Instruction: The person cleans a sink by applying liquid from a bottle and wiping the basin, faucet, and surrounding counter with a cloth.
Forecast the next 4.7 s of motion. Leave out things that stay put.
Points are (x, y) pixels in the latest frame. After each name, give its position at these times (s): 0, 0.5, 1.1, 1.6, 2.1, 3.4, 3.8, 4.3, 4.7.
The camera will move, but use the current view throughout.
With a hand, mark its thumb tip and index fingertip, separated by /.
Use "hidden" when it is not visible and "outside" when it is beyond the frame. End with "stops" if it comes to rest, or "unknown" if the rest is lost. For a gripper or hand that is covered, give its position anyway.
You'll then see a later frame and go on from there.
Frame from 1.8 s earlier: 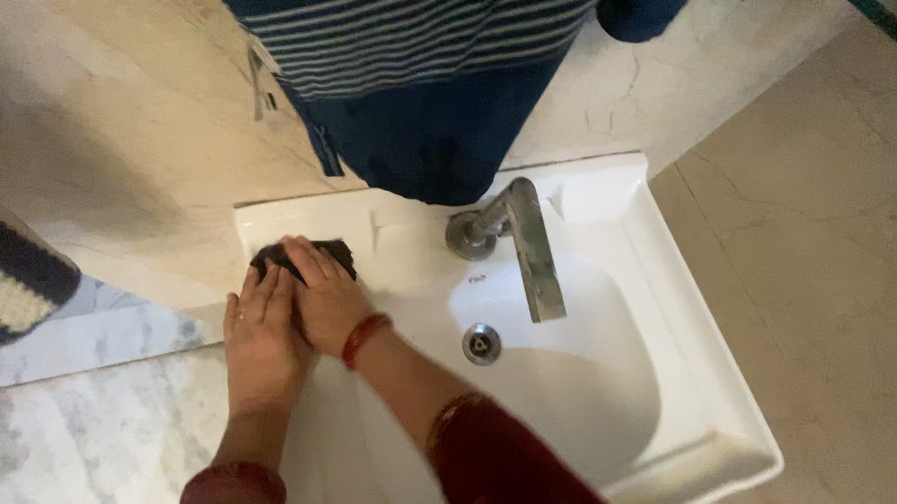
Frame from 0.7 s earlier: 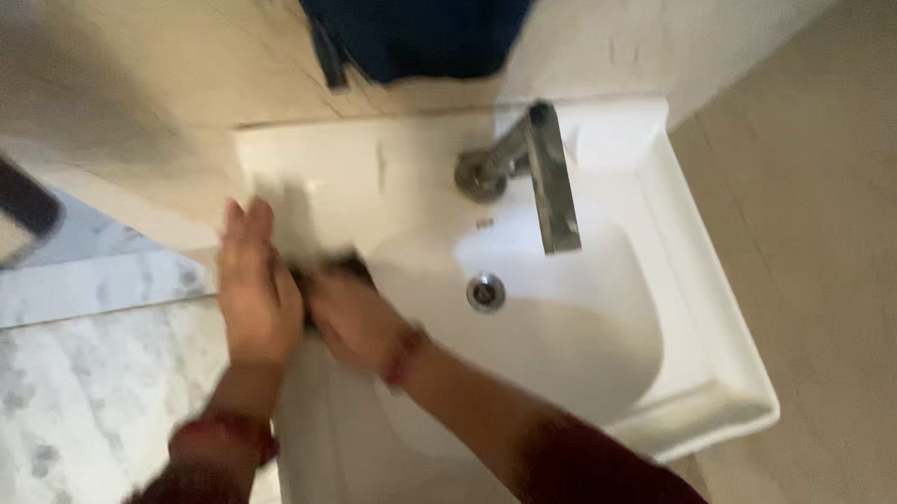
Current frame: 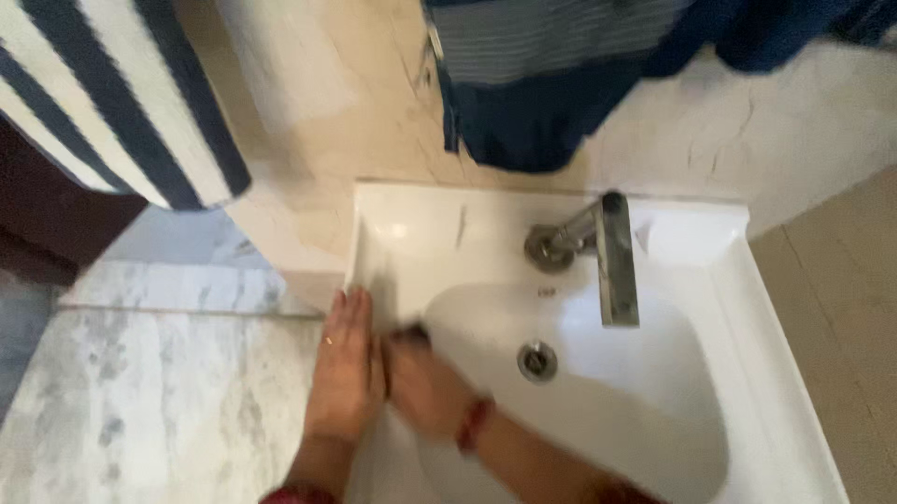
dark scrubbing cloth: (408, 342) (474, 247) (477, 228) (412, 218) (397, 370) (370, 278) (369, 343) (374, 314) (378, 397)
left hand: (373, 346)/(362, 297) (378, 334)/(360, 289) (380, 337)/(368, 293) (382, 350)/(372, 294) (372, 330)/(360, 289) (287, 432)/(300, 383) (361, 419)/(359, 372) (366, 425)/(355, 371) (366, 414)/(351, 366)
right hand: (374, 356)/(360, 319) (476, 259)/(472, 244) (468, 237)/(472, 215) (423, 231)/(407, 216) (382, 410)/(364, 406) (370, 285)/(376, 281) (368, 370)/(381, 348) (367, 324)/(379, 298) (340, 415)/(353, 360)

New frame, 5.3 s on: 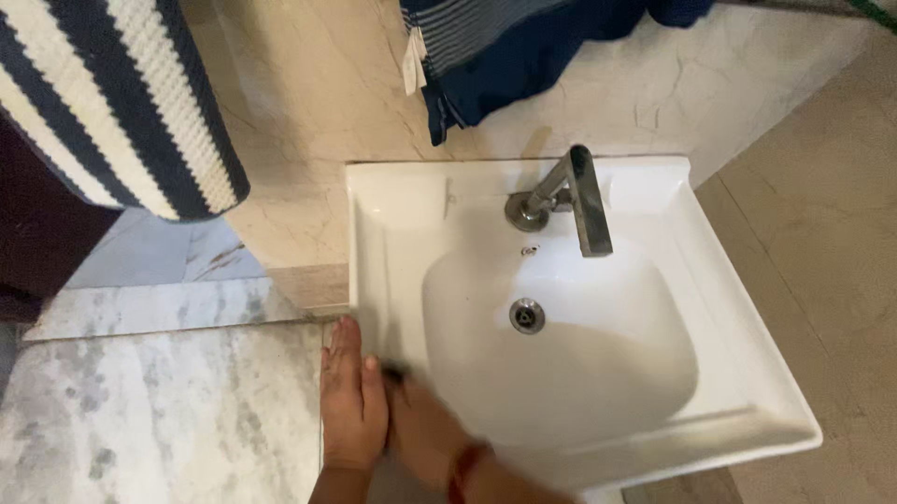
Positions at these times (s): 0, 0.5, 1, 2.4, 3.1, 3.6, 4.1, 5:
dark scrubbing cloth: (394, 379) (407, 460) (494, 453) (348, 493) (353, 343) (393, 271) (382, 241) (455, 225)
left hand: (369, 358)/(350, 324) (363, 361)/(348, 326) (342, 373)/(337, 340) (286, 503)/(290, 482) (396, 439)/(391, 416) (421, 353)/(414, 347) (410, 315)/(405, 308) (395, 299)/(389, 294)
right hand: (371, 394)/(367, 356) (405, 476)/(394, 438) (489, 484)/(471, 464) outside/(346, 502) (353, 377)/(347, 362) (403, 297)/(405, 285) (379, 264)/(381, 253) (457, 244)/(454, 227)

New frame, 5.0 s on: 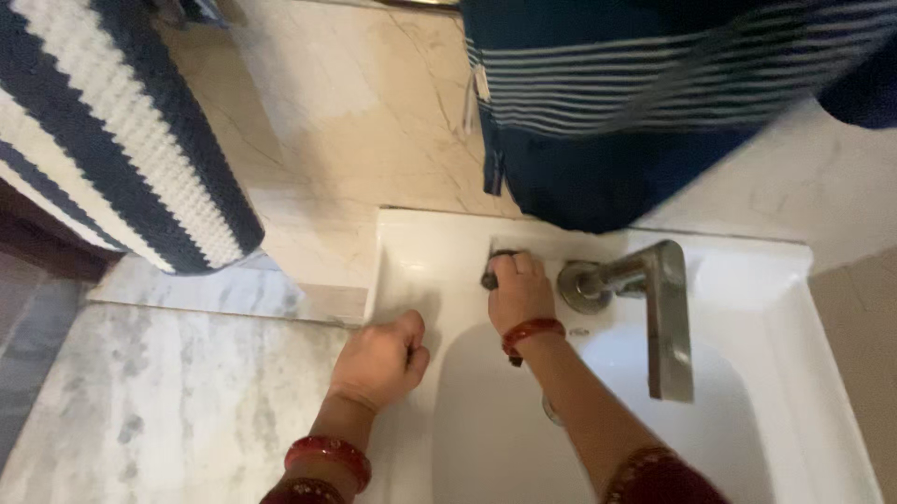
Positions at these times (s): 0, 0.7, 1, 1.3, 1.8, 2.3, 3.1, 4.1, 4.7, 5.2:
dark scrubbing cloth: (500, 272) (444, 301) (460, 360) (412, 454) (407, 487) outside outside outside outside outside
left hand: (419, 352)/(412, 347) (424, 317)/(408, 335) (422, 306)/(412, 323) (410, 325)/(402, 350) (372, 407)/(375, 409) outside outside outside outside outside
right hand: (499, 293)/(499, 273) (402, 335)/(411, 310) (401, 366)/(411, 314) outside/(391, 452) outside/(379, 494) outside outside (484, 490)/(472, 468) outside outside

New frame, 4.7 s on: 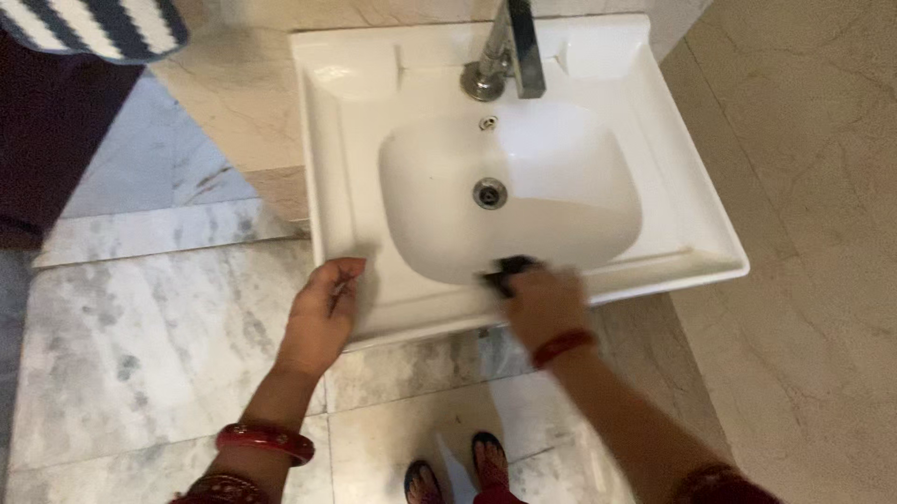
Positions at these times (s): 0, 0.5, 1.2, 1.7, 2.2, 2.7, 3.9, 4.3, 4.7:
dark scrubbing cloth: (513, 276) (452, 287) (436, 295) (443, 298) (543, 287) (615, 268) (635, 274) (702, 261) (452, 299)
left hand: (350, 289)/(358, 266) (325, 298)/(337, 270) (341, 314)/(354, 302) (397, 309)/(417, 293) (542, 302)/(559, 274) (594, 290)/(606, 269) (596, 289)/(597, 258) (510, 287)/(513, 262) (405, 275)/(413, 245)
right hand: (506, 298)/(522, 295) (450, 315)/(454, 286) (451, 314)/(453, 301) (462, 315)/(461, 306) (563, 287)/(554, 284) (636, 280)/(625, 273) (639, 300)/(643, 284) (706, 275)/(713, 267) (457, 315)/(462, 319)

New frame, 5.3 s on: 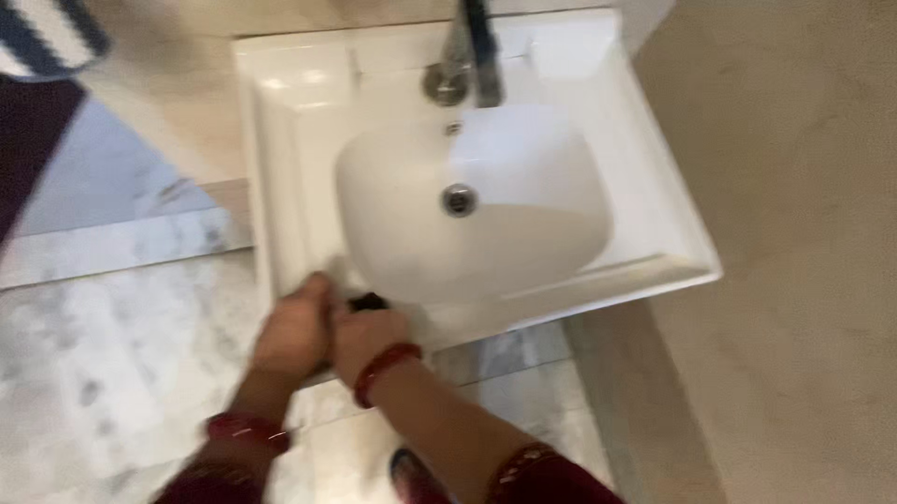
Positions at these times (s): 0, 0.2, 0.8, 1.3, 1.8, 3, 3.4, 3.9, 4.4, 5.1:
dark scrubbing cloth: (367, 307) (499, 284) (532, 272) (425, 284) (480, 284) (610, 192) (608, 139) (628, 197) (640, 201) (605, 135)
left hand: (328, 307)/(323, 301) (314, 317)/(305, 315) (302, 318)/(293, 315) (268, 267)/(267, 257) (488, 276)/(493, 264) (583, 239)/(580, 213) (586, 188)/(580, 174) (599, 236)/(593, 228) (627, 246)/(636, 205) (594, 183)/(596, 139)
right hand: (353, 341)/(361, 324) (486, 299)/(511, 311) (530, 289)/(519, 278) (418, 306)/(421, 305) (469, 308)/(480, 309) (600, 227)/(593, 189) (604, 176)/(599, 139) (612, 234)/(616, 196) (634, 236)/(660, 198) (602, 161)/(621, 129)

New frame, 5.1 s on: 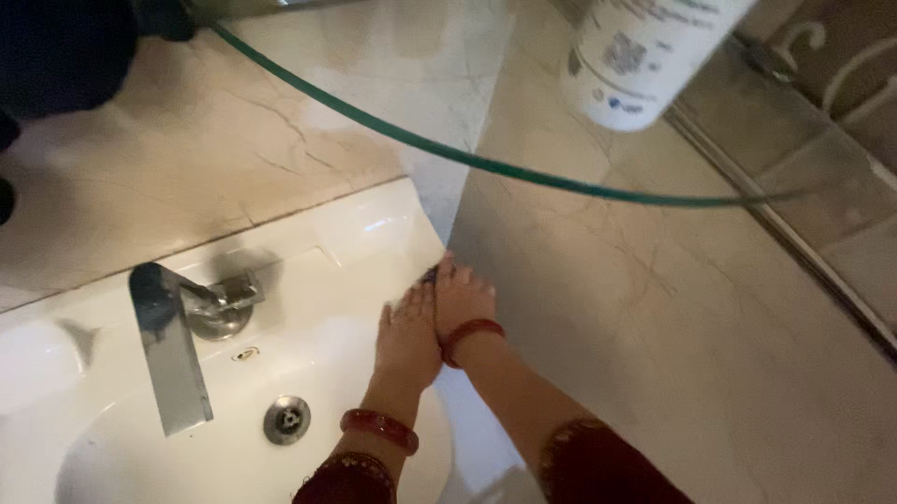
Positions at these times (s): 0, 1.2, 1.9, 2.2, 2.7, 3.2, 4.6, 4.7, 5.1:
dark scrubbing cloth: (436, 276) (229, 403) (390, 232) (383, 251) (341, 237) (273, 239) (307, 199) (201, 218) (341, 195)
left hand: (437, 338)/(427, 284) (166, 405)/(209, 373) (345, 317)/(310, 292) (328, 344)/(320, 292) (333, 341)/(322, 284) (330, 336)/(323, 283) (305, 345)/(289, 296) (309, 339)/(289, 288) (331, 318)/(307, 277)
right hand: (440, 307)/(453, 263) (241, 287)/(262, 272) (367, 286)/(393, 274) (380, 286)/(376, 269) (343, 270)/(336, 258) (300, 262)/(281, 254) (326, 222)/(318, 205) (240, 229)/(209, 218) (311, 234)/(303, 227)

